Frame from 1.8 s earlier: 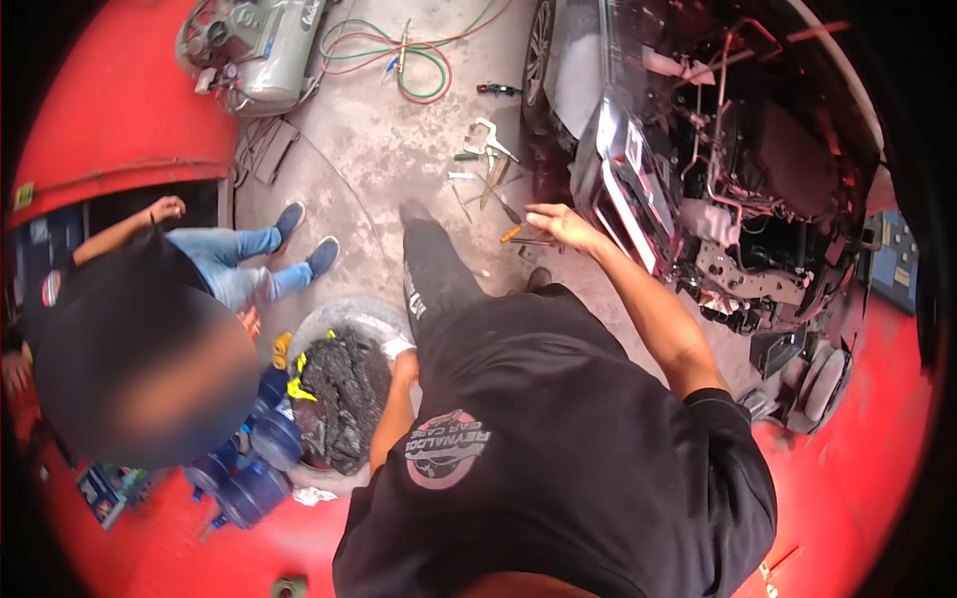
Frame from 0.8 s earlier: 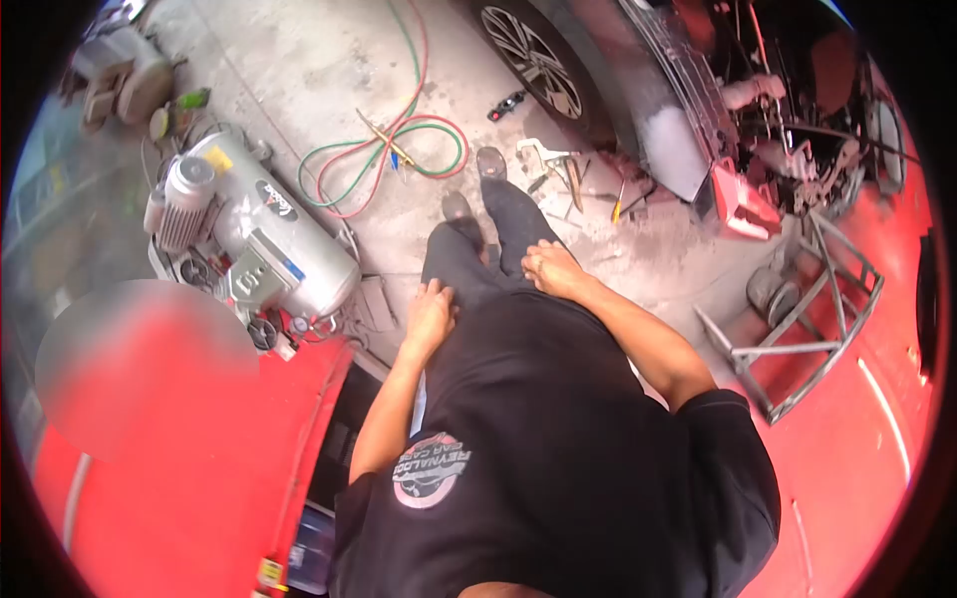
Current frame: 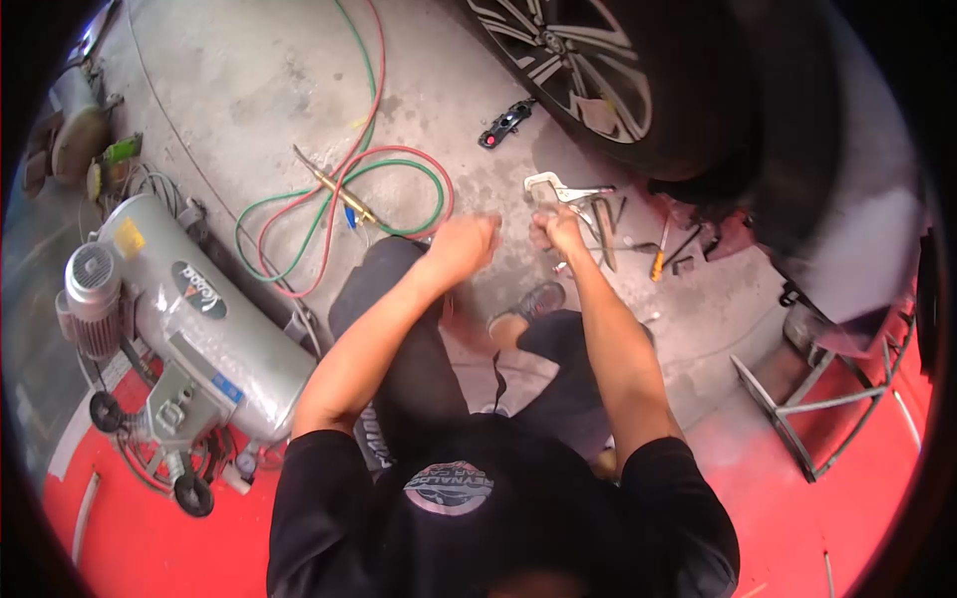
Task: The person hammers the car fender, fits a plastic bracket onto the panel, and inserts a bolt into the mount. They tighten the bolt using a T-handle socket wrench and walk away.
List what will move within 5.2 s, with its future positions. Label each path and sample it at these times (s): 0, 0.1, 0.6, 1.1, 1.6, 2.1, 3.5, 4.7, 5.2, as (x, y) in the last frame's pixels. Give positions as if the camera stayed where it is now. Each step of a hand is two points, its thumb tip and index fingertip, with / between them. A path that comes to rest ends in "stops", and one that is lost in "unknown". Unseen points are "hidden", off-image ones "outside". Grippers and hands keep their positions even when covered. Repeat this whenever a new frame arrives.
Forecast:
black plastic bracket with red clip: (505, 124) (505, 124) (508, 129) (515, 129) (580, 192) (646, 265) (748, 341) (634, 257) (617, 233)
left hand: (498, 239)/(487, 229) (489, 188)/(478, 182) (484, 136)/(477, 129) (485, 124)/(482, 116) (550, 142)/(557, 152) (630, 182)/(627, 194) (719, 285)/(719, 271) (606, 211)/(606, 210) (593, 190)/(583, 193)
right hand: (532, 211)/(536, 204) (520, 178)/(530, 169) (518, 154)/(520, 139) (505, 152)/(514, 145) (579, 220)/(577, 205) (640, 305)/(653, 281) (727, 317)/(759, 310) (818, 304)/(818, 323) (781, 316)/(794, 315)

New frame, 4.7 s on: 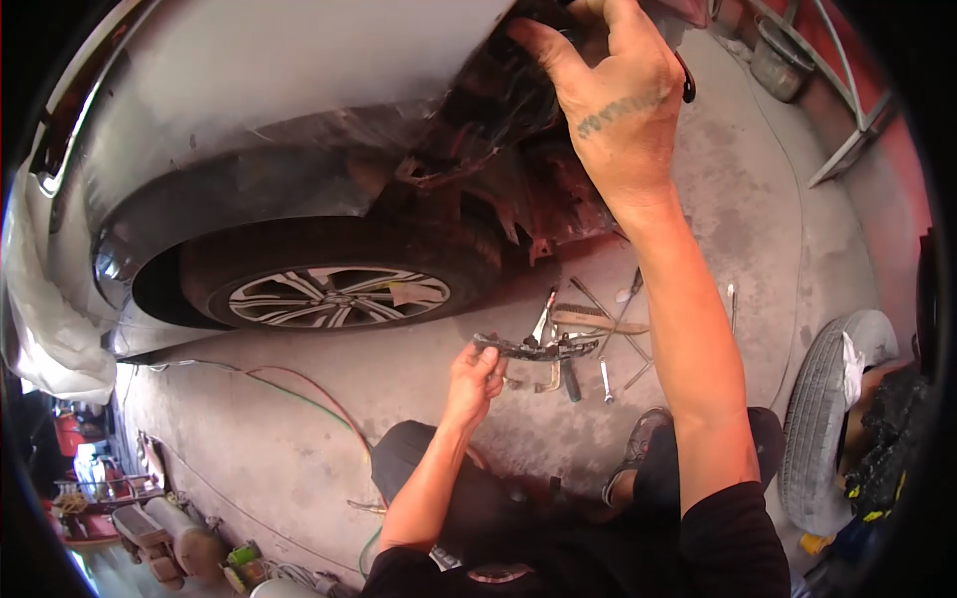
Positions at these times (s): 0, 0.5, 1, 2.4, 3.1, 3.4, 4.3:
black plastic bracket with red clip: (535, 350) (517, 348) (522, 365) (566, 428) (569, 417) (576, 412) (576, 412)
ball-peen hammer: (657, 222) (657, 222) (657, 222) (671, 263) (685, 266) (617, 208) (538, 113)
left hand: (491, 346)/(497, 343) (481, 340)/(482, 352) (488, 353)/(492, 362) (550, 394)/(544, 401) (553, 384)/(533, 387) (562, 314)/(561, 321) (470, 139)/(510, 143)
right hand: (532, 26)/(588, 14) (638, 109)/(636, 76) (665, 272)/(667, 256) (659, 303)/(664, 303) (664, 288)/(665, 266) (608, 243)/(630, 184) (562, 147)/(574, 85)

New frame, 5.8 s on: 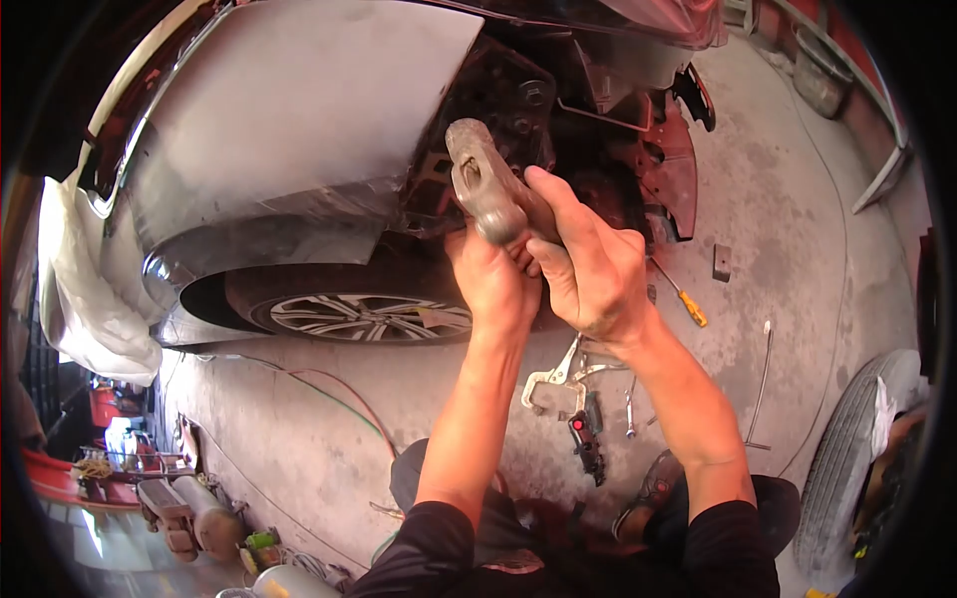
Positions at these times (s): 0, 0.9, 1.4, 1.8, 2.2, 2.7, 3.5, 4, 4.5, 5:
ball-peen hammer: (508, 197) (508, 185) (513, 168) (531, 160) (519, 160) (663, 249) (608, 234) (526, 170) (500, 180) (506, 148)
left hand: (439, 181)/(497, 235) (470, 185)/(507, 215) (466, 203)/(497, 177) (446, 220)/(497, 212) (441, 191)/(499, 247) (551, 204)/(472, 134) (503, 174)/(455, 97) (456, 261)/(465, 271) (424, 226)/(451, 234) (425, 228)/(454, 230)
right hand: (538, 226)/(543, 165) (529, 211)/(543, 146) (531, 229)/(544, 164) (547, 222)/(554, 163) (535, 208)/(549, 148) (658, 275)/(658, 231) (586, 279)/(603, 222) (552, 239)/(535, 173) (541, 241)/(527, 163) (546, 221)/(534, 145)

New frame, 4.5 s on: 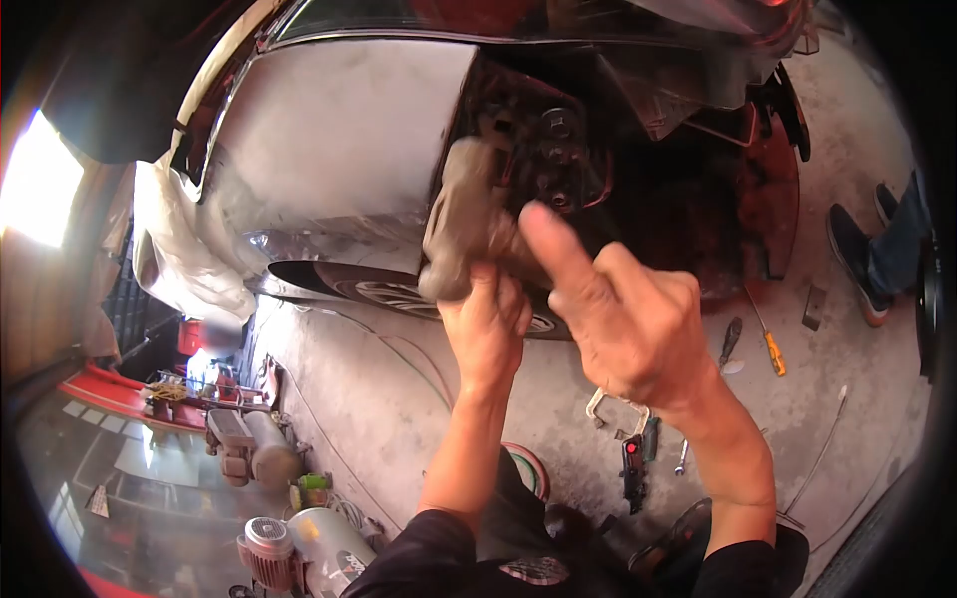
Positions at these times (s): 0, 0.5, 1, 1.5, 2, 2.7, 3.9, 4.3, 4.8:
black plastic bracket with red clip: (632, 471) (632, 471) (632, 471) (632, 471) (632, 471) (625, 465) (493, 258) (481, 230) (475, 233)
ball-peen hammer: (493, 235) (511, 195) (750, 338) (756, 383) (742, 408) stops
left hand: (472, 245)/(501, 254) (471, 248)/(503, 251) (586, 390)/(598, 385) (582, 382)/(592, 376) (564, 365)/(576, 353) (603, 415)/(606, 422) (470, 291)/(463, 276) (469, 278)/(472, 274) (468, 276)/(472, 268)
right hand: (577, 280)/(543, 207) (585, 260)/(561, 183) (743, 344)/(756, 333) (748, 398)/(757, 394) (701, 394)/(706, 387) (615, 457)/(638, 434) (564, 205)/(606, 108) (531, 175)/(569, 78) (517, 171)/(550, 71)

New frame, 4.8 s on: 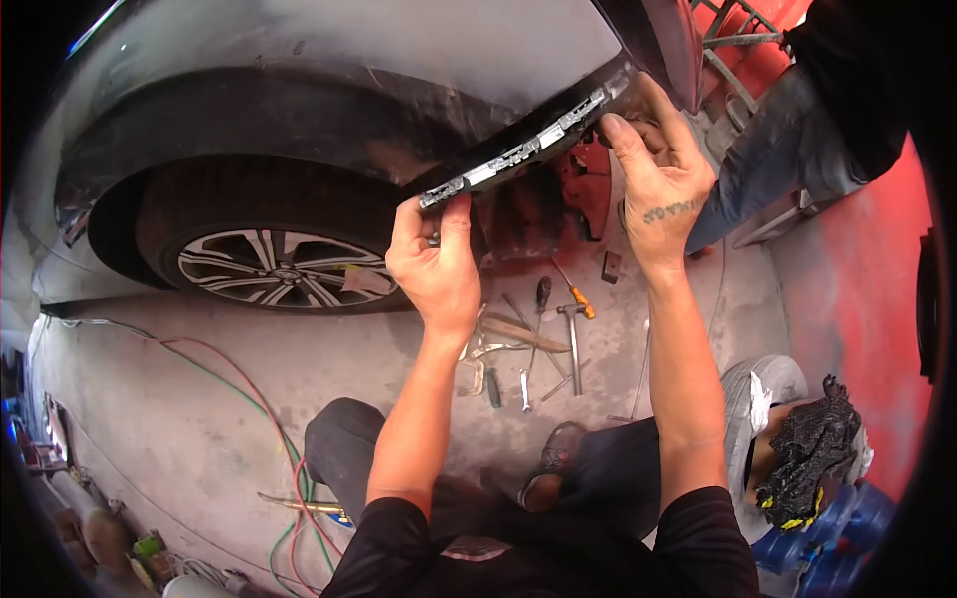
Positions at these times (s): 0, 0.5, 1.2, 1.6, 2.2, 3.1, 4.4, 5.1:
black plastic bracket with red clip: (526, 148) (533, 152) (529, 151) (536, 194) (529, 160) (521, 150) (529, 126) (522, 132)
left hand: (460, 193)/(451, 189) (460, 195)/(450, 193) (459, 196)/(448, 194) (484, 232)/(468, 221) (469, 202)/(454, 197) (465, 195)/(455, 188) (456, 190)/(452, 190) (457, 183)/(453, 187)
right hand: (605, 119)/(640, 81) (612, 127)/(644, 89) (611, 119)/(644, 77) (619, 153)/(647, 112) (614, 123)/(642, 81) (611, 111)/(634, 70) (591, 109)/(631, 62) (598, 104)/(625, 64)

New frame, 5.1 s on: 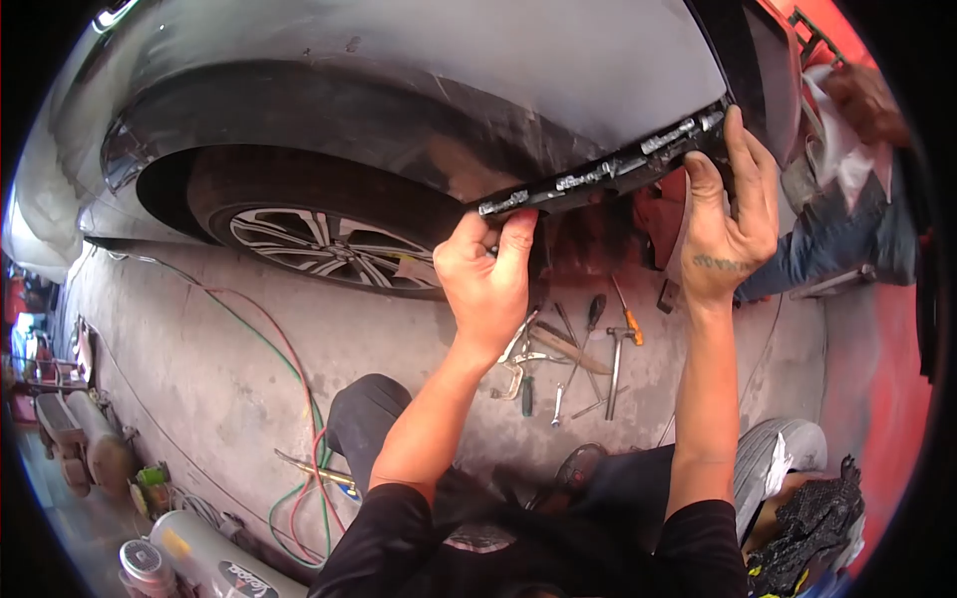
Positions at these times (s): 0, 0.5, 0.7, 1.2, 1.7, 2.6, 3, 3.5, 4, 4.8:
black plastic bracket with red clip: (606, 170) (605, 169) (607, 174) (607, 173) (607, 169) (606, 181) (581, 191) (584, 194) (579, 193) (585, 188)
left hand: (527, 207)/(522, 208) (527, 210)/(519, 214) (521, 213)/(524, 235) (507, 212)/(519, 219) (509, 202)/(526, 213) (539, 213)/(544, 216) (531, 229)/(520, 214) (537, 235)/(525, 211) (529, 226)/(516, 213) (513, 208)/(541, 208)
right hand: (692, 149)/(728, 110) (693, 144)/(729, 107) (685, 150)/(727, 109) (694, 151)/(730, 112) (693, 145)/(729, 110) (702, 153)/(728, 111) (583, 225)/(653, 144) (569, 226)/(649, 156) (561, 218)/(642, 160) (560, 206)/(633, 153)

